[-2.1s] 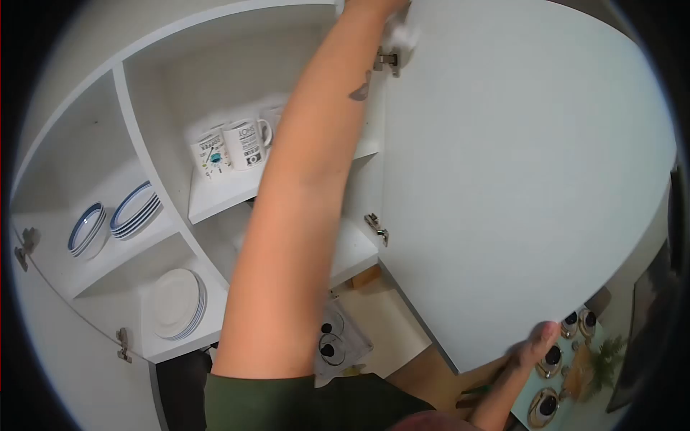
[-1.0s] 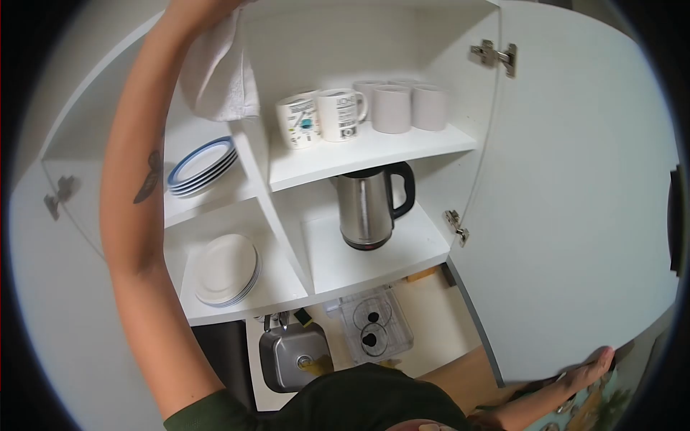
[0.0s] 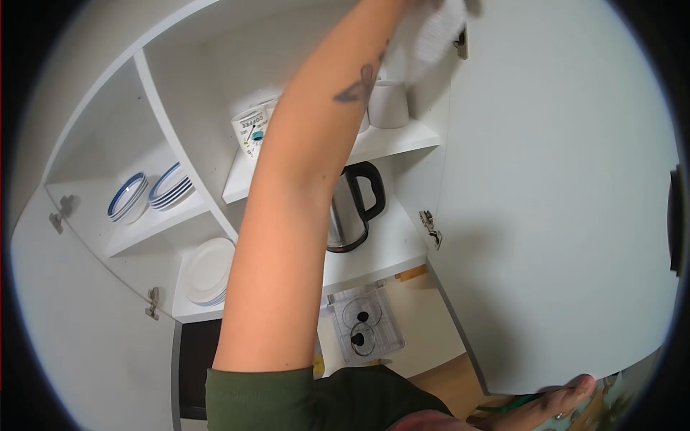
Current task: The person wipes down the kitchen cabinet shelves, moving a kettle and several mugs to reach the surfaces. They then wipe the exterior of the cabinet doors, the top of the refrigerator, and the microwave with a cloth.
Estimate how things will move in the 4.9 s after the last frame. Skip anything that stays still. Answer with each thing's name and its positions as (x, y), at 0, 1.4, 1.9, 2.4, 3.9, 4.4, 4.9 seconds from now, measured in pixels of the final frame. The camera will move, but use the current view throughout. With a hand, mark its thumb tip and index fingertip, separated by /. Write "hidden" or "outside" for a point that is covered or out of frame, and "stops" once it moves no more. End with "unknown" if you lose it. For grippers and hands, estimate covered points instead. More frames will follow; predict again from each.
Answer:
white cleaning cloth: (437, 30) hidden outside (384, 24) (477, 46) (483, 38) hidden

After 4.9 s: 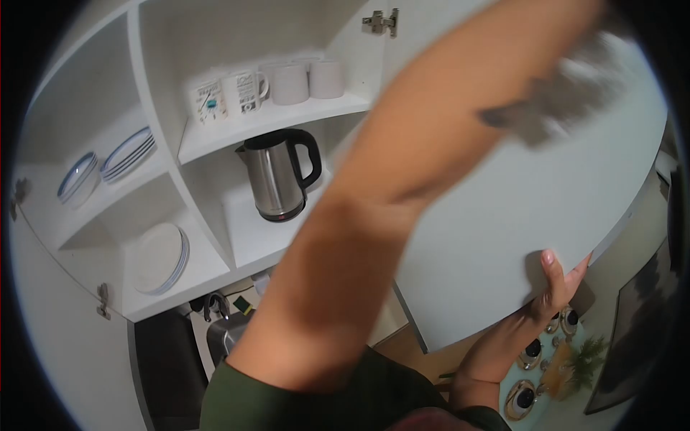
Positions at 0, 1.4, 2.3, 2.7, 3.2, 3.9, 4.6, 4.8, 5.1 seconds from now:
white cleaning cloth: hidden (336, 20) (372, 39) (392, 54) (576, 136) (385, 316) (363, 168) (340, 36) (330, 26)

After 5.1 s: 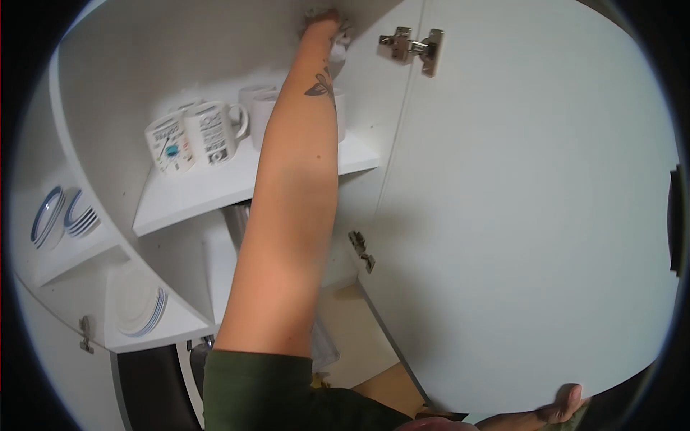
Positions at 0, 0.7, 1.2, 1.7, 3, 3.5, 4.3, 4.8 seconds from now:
white cleaning cloth: (337, 39) (402, 28) (324, 400) (218, 22) hidden hidden hidden hidden
left hand: (343, 14)/(327, 15) outside/(403, 6) (302, 385)/(344, 374) (208, 17)/(203, 2) (96, 48)/(99, 47) unknown
right hand: (576, 385)/(596, 360) (578, 382)/(597, 355) (581, 369)/(599, 343) (581, 371)/(597, 347) (572, 373)/(596, 348) unknown

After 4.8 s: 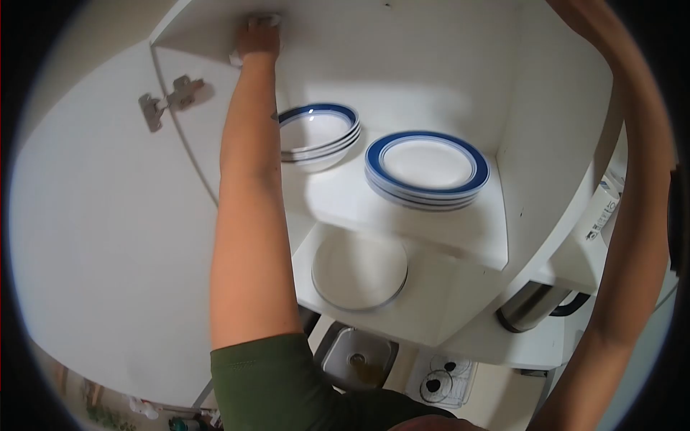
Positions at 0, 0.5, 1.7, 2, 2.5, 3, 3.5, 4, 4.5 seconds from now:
white cleaning cloth: (257, 30) (210, 51) (499, 28) (383, 37) (298, 51) (503, 58) (506, 144) (420, 291) (220, 51)
left hand: (271, 36)/(267, 34) (205, 58)/(205, 58) (498, 45)/(502, 23) (386, 49)/(383, 6) (309, 39)/(301, 20) (497, 68)/(486, 28) (510, 130)/(511, 121) (440, 294)/(470, 213) (249, 35)/(249, 27)

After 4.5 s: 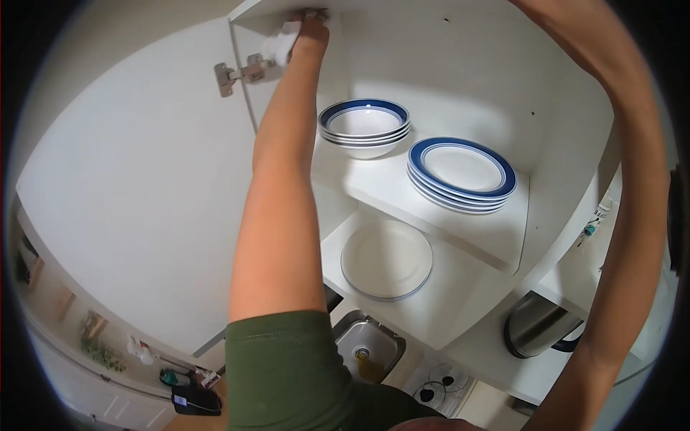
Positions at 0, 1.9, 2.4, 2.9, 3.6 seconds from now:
white cleaning cloth: (291, 38) (246, 45) hidden hidden (551, 52)
left hand: (320, 29)/(320, 21) (263, 0)/outside unknown

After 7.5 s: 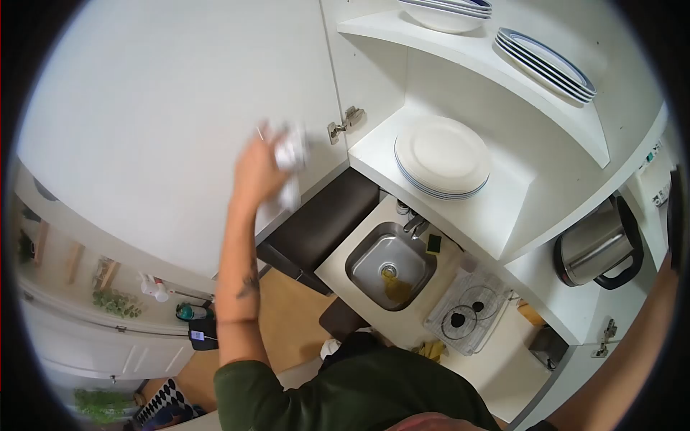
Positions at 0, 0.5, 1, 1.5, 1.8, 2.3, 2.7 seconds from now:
white cleaning cloth: (289, 162) (310, 118) (330, 80) (276, 314) (208, 286) (325, 368) (406, 317)
white cabinet door: (178, 113) (178, 113) (178, 113) (178, 113) (177, 99) (265, 69) (491, 70)

